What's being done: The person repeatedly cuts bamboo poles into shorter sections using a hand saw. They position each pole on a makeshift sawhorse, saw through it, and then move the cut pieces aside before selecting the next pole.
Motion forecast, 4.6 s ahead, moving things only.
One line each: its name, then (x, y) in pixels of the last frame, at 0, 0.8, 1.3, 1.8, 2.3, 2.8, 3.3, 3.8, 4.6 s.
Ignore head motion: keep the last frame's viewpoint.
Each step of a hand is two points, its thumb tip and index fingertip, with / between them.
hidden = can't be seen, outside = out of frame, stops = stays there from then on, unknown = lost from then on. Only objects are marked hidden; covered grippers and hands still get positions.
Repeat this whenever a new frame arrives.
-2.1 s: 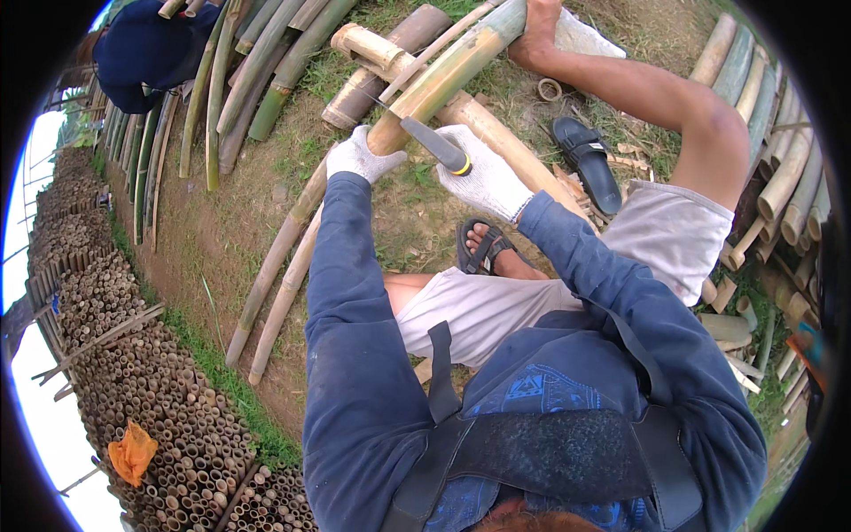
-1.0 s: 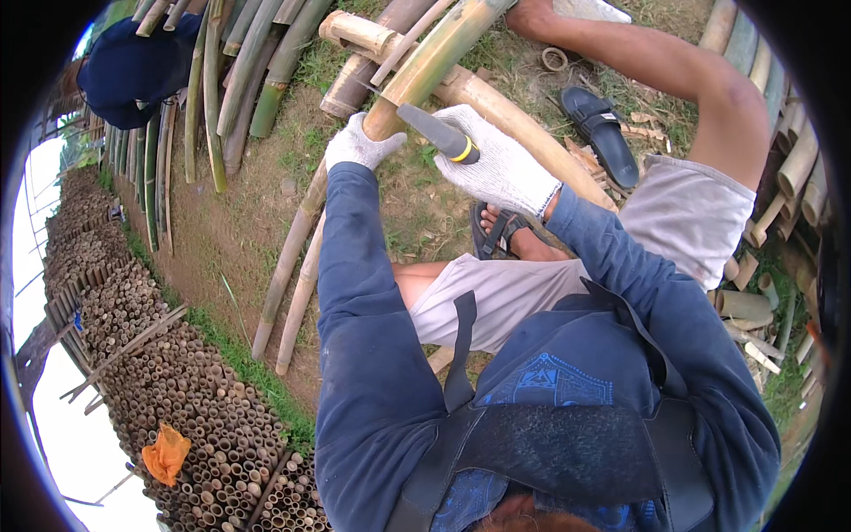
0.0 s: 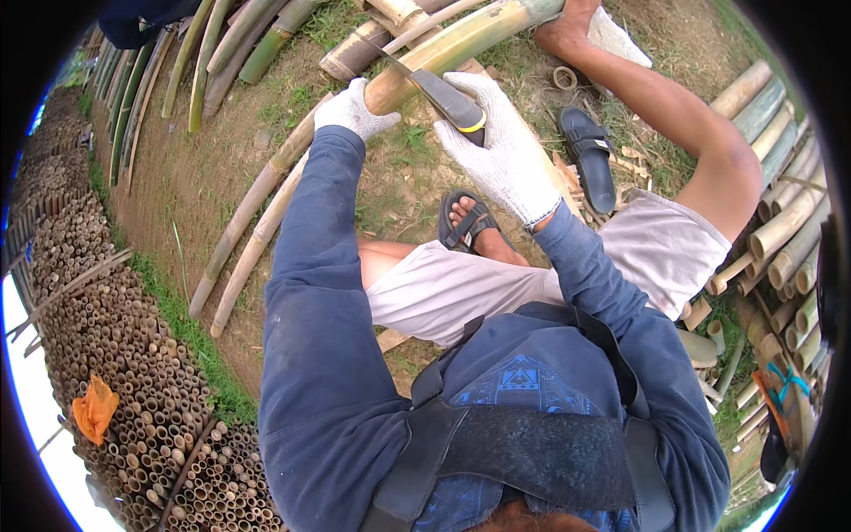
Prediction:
hand saw with yellow and black handle: (432, 86) (463, 139) (433, 106) (422, 92) (459, 132) (507, 207) (512, 204) (456, 138) (502, 193)
green and yellow bamboo pole: (485, 27) (469, 38) (460, 41) (455, 42) (453, 48) (462, 41) (448, 49) stops
right hand: (446, 141)/(460, 96) (488, 203)/(492, 167) (447, 152)/(455, 116) (439, 136)/(444, 100) (477, 181)/(483, 138) (535, 259)/(541, 223) (537, 259)/(541, 222) (469, 186)/(474, 148) (523, 243)/(526, 204)

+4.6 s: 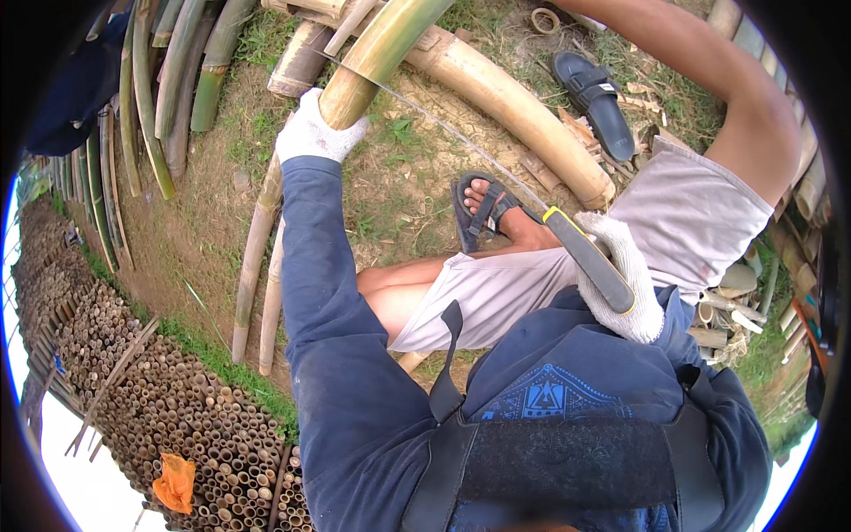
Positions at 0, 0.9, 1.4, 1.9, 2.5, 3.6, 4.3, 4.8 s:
hand saw with yellow and black handle: (525, 193) (396, 96) (392, 92) (440, 120) (438, 117) (512, 179) (436, 119) (409, 107)
green and yellow bamboo pole: (406, 20) (383, 34) (386, 31) (386, 37) (386, 33) (405, 13) (410, 3) outside
right hand: (560, 244)/(557, 205) (430, 148)/(424, 107) (418, 132)/(414, 91) (477, 169)/(469, 128) (474, 169)/(469, 129) (547, 223)/(543, 185) (474, 166)/(466, 128) (477, 176)/(461, 153)

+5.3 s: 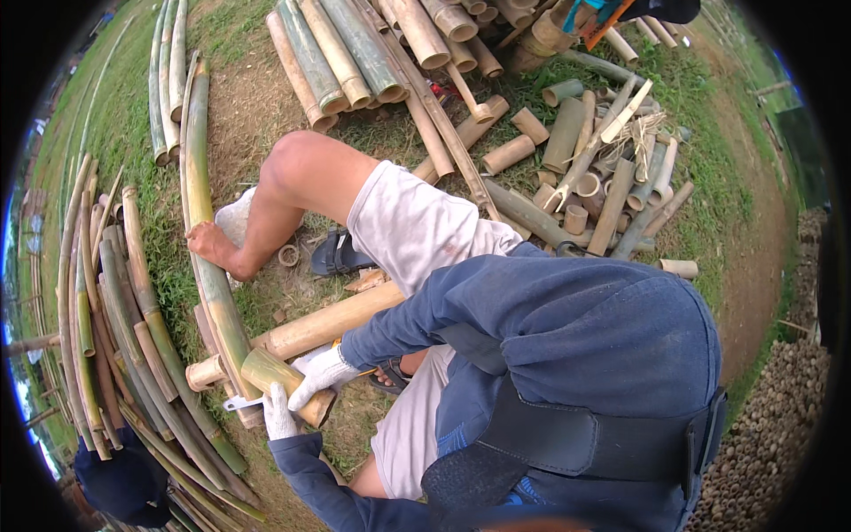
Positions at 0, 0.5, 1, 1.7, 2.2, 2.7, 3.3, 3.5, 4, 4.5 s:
green and yellow bamboo pole: (206, 266) (197, 208) (199, 220) (206, 235) (223, 228) (271, 288) (303, 271) (303, 275) (349, 338) (361, 370)
short bamboo offcut: (286, 386) (414, 85) (599, 112) (605, 104) stops
left hand: (270, 385)/(273, 373) (252, 375)/(225, 369) (261, 379)/(230, 368) (271, 377)/(230, 371) (316, 382)/(279, 373) (389, 495)/(362, 497) (402, 452)/(407, 454) (388, 437)/(395, 432) (372, 419)/(379, 422) (406, 460)/(397, 443)
right hand: (278, 386)/(284, 387) (438, 84)/(394, 96) (599, 101)/(618, 107) (459, 226)/(458, 214) (384, 266)/(376, 255) (238, 207)/(245, 204) (235, 163)/(244, 129) (256, 164)/(252, 142) (197, 151)/(199, 134) (232, 172)/(240, 160)

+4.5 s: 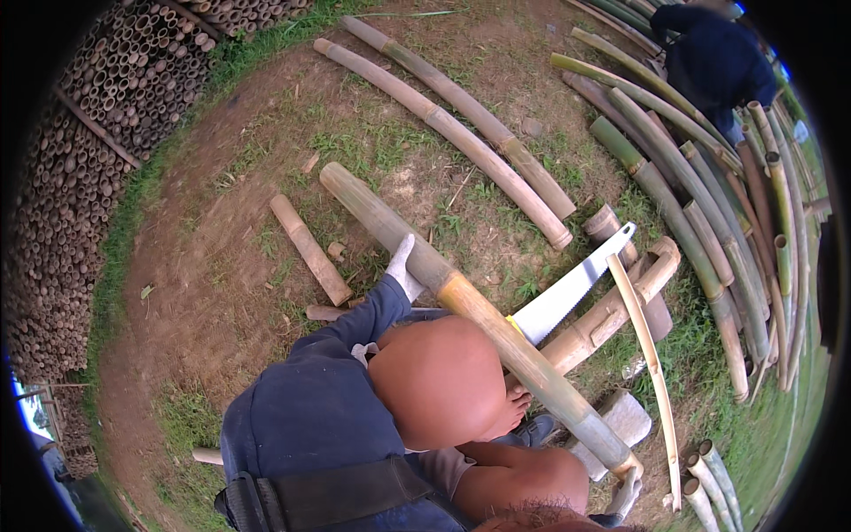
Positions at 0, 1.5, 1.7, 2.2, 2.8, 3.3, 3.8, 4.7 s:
green and yellow bamboo pole: (485, 319) (460, 118) stops
left hand: (406, 232)/(423, 237) (495, 201)/(503, 157) (493, 200)/(500, 159) (500, 180)/(482, 153) (481, 151)/(442, 136) (515, 153)/(496, 124) (660, 290)/(684, 283) (545, 358)/(575, 354)
right hand: (636, 466)/(630, 472) (567, 222)/(568, 218) (560, 221)/(557, 215) (557, 241)/(565, 240) (522, 255)/(533, 248) (506, 462)/(516, 459) outside outside

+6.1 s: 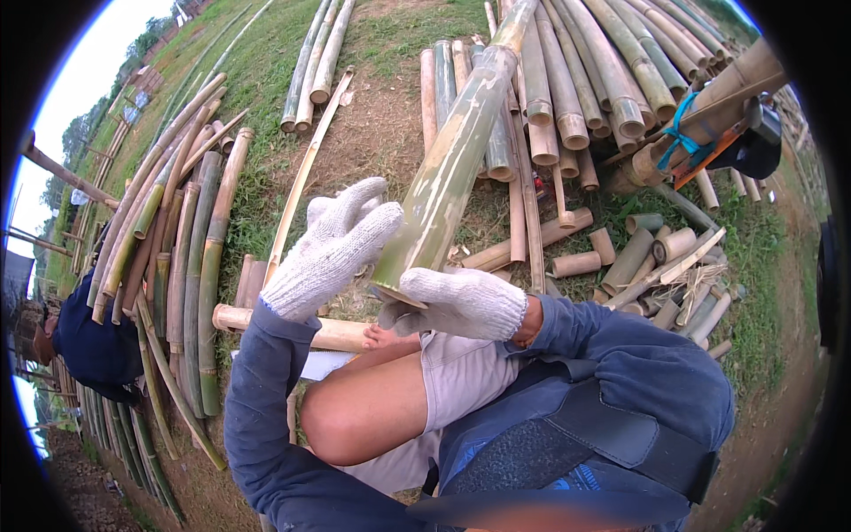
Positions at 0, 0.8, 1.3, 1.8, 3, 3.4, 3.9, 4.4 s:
long thin split bamboo strip: (300, 180) (300, 180) (300, 180) (300, 180) (300, 180) (262, 232) (267, 271) (252, 250)
green bamboo pole with scraped patches: (465, 133) (378, 173) (289, 223) (201, 168) (315, 259) (289, 254) (291, 286) (285, 268)
left hand: (385, 214)/(373, 192) (246, 441)/(212, 399) (247, 418)/(206, 404) (136, 483)/(125, 473) (302, 413)/(278, 407) (291, 377)/(266, 374) (296, 373)/(267, 371) (282, 366)/(243, 377)
right hand: (406, 274)/(380, 282) (496, 67)/(454, 66) (421, 22)/(379, 8) (101, 288)/(70, 228) (324, 220)/(329, 227) (277, 214)/(291, 201) (288, 241)/(279, 241) (285, 253)/(279, 251)

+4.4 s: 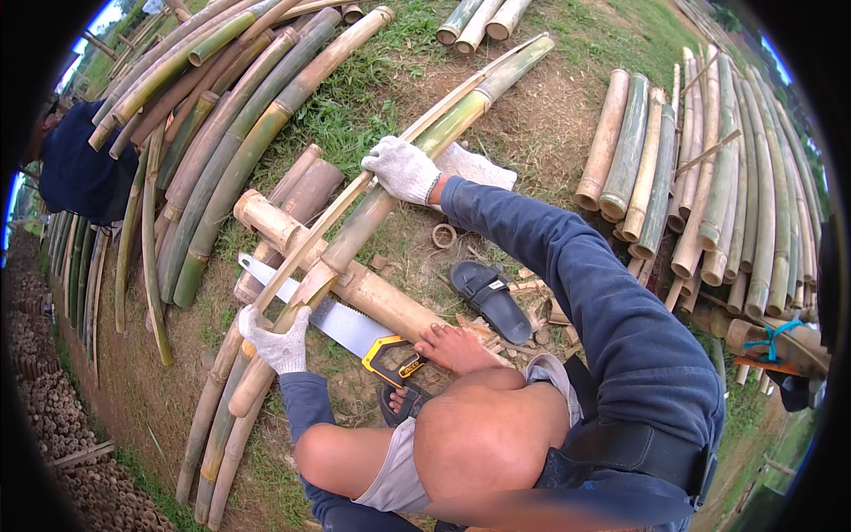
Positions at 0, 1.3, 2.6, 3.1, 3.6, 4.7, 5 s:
long thin split bamboo strip: (372, 170) (401, 161) (344, 238) (370, 188) (346, 234) (400, 196) (406, 195)
green bamboo pole with scraped patches: (379, 202) (384, 217) (368, 239) (379, 210) (362, 227) (378, 210) (378, 218)
left hand: (304, 309)/(248, 304) (283, 326)/(277, 317) (316, 342)/(276, 312) (329, 310)/(288, 271) (330, 307)/(300, 271) stops
right hand: (378, 177)/(372, 170) (360, 229)/(371, 202) (400, 201)/(368, 181) (401, 188)/(376, 165) (369, 202)/(352, 194) (372, 258)/(333, 227) (388, 261)/(372, 225)

